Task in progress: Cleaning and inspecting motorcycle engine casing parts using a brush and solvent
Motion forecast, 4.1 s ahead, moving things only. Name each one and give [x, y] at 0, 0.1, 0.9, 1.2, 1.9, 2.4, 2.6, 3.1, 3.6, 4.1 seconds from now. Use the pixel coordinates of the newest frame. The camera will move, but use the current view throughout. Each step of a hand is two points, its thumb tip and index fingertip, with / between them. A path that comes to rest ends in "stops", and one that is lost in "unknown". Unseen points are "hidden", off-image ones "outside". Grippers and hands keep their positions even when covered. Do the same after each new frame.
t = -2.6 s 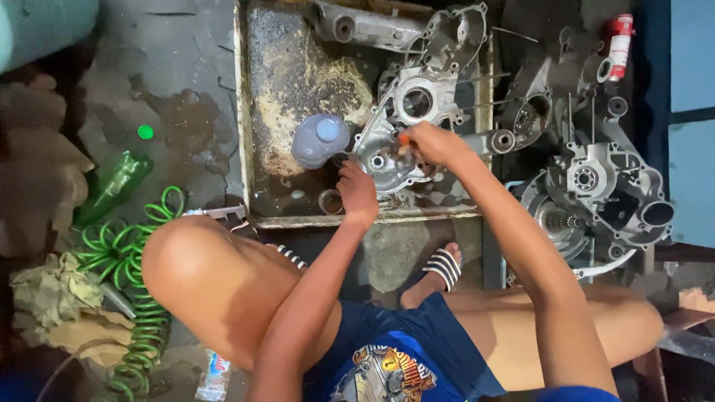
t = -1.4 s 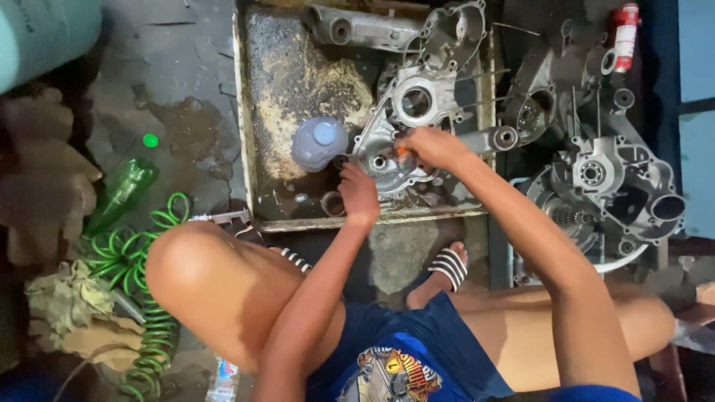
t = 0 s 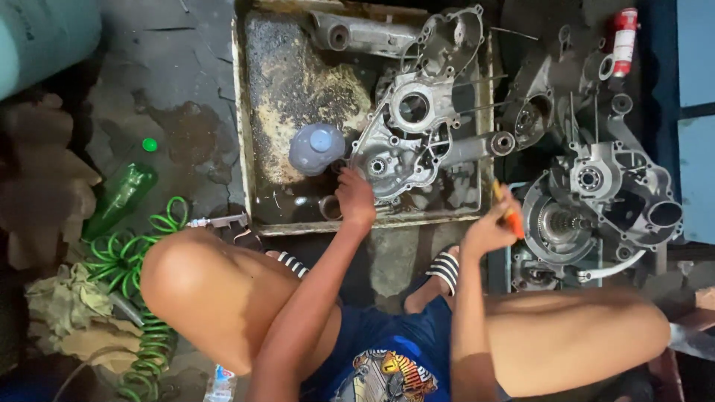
orange-handled brush: [507, 209] [471, 216] [416, 164] [404, 162] [385, 163] [388, 169] [386, 175] [381, 168] [386, 173] [386, 178]
left hand: [364, 186]/[343, 170] [371, 199]/[342, 170] stops
right hand: [497, 195]/[499, 196] [464, 205]/[468, 205] [404, 157]/[402, 153] [396, 157]/[398, 154] [387, 165]/[390, 153] [386, 168]/[386, 162] [381, 170]/[383, 163] [386, 168]/[389, 159] [385, 173]/[385, 172] [385, 183]/[379, 172]

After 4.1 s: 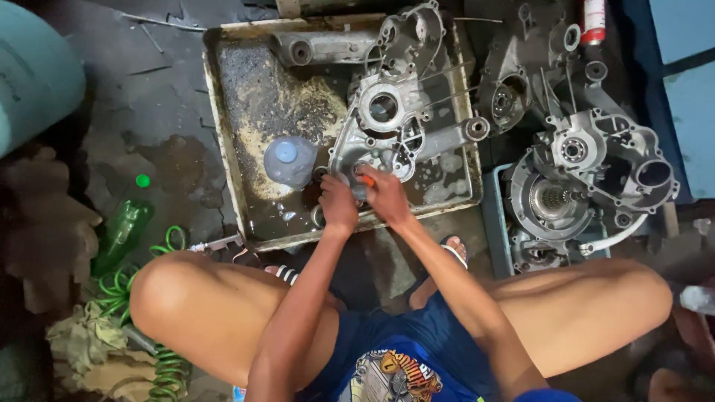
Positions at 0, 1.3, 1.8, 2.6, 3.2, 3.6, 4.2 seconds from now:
orange-handled brush: [365, 179] [445, 155] [438, 145] [412, 125] [412, 131] [413, 136] [423, 203]
right hand: [365, 184]/[357, 174] [434, 152]/[434, 148] [421, 142]/[421, 142] [406, 133]/[407, 133] [405, 140]/[405, 139] [411, 143]/[408, 142] [421, 198]/[424, 197]

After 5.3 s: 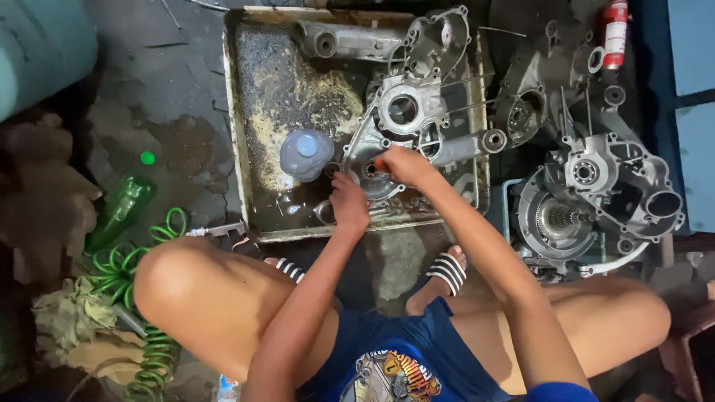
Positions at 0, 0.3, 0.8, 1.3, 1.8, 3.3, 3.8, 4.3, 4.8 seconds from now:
right hand: [392, 174]/[385, 172] [375, 169]/[372, 170] [380, 171]/[378, 171] [388, 169]/[382, 169] [370, 172]/[369, 170] [384, 169]/[383, 170] [376, 175]/[376, 175] [374, 173]/[374, 172] [372, 174]/[369, 174]

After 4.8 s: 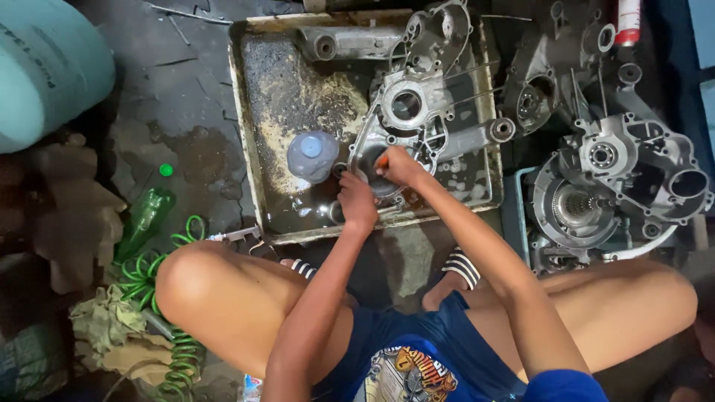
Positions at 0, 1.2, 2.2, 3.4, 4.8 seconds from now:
orange-handled brush: [382, 162] [377, 157] [378, 159] [382, 156] [467, 211]
right hand: [378, 172]/[375, 172] [376, 172]/[373, 175] [377, 173]/[376, 172] [384, 169]/[385, 169] [463, 202]/[464, 206]

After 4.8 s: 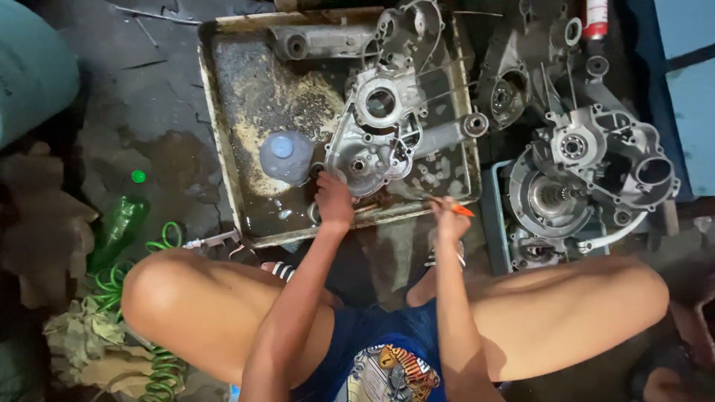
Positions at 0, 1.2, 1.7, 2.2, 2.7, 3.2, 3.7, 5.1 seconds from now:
orange-handled brush: [450, 205] [378, 148] [371, 146] [368, 157] [364, 151] [359, 156] [361, 163] [358, 153]
right hand: [446, 197]/[447, 201] [376, 158]/[379, 160] [372, 157]/[373, 158] [368, 160]/[368, 162] [353, 157]/[353, 155] [349, 170]/[350, 170] [353, 176]/[356, 175] [350, 167]/[352, 165]

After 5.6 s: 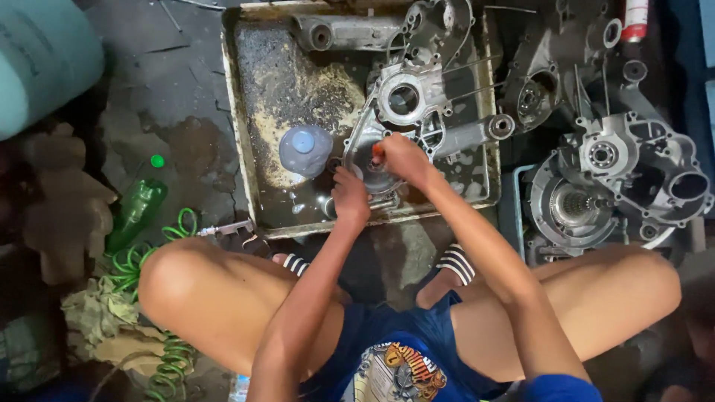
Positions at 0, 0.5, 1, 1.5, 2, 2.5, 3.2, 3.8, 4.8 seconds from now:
orange-handled brush: [378, 151] [383, 158] [382, 146] [387, 128] [388, 129] [375, 141] [379, 141] [381, 144] [445, 208]
right hand: [378, 164]/[378, 163] [371, 174]/[378, 175] [366, 161]/[376, 163] [375, 144]/[381, 148] [382, 145]/[388, 146] [370, 157]/[377, 154] [374, 157]/[378, 155] [379, 161]/[385, 159] [445, 202]/[445, 205]

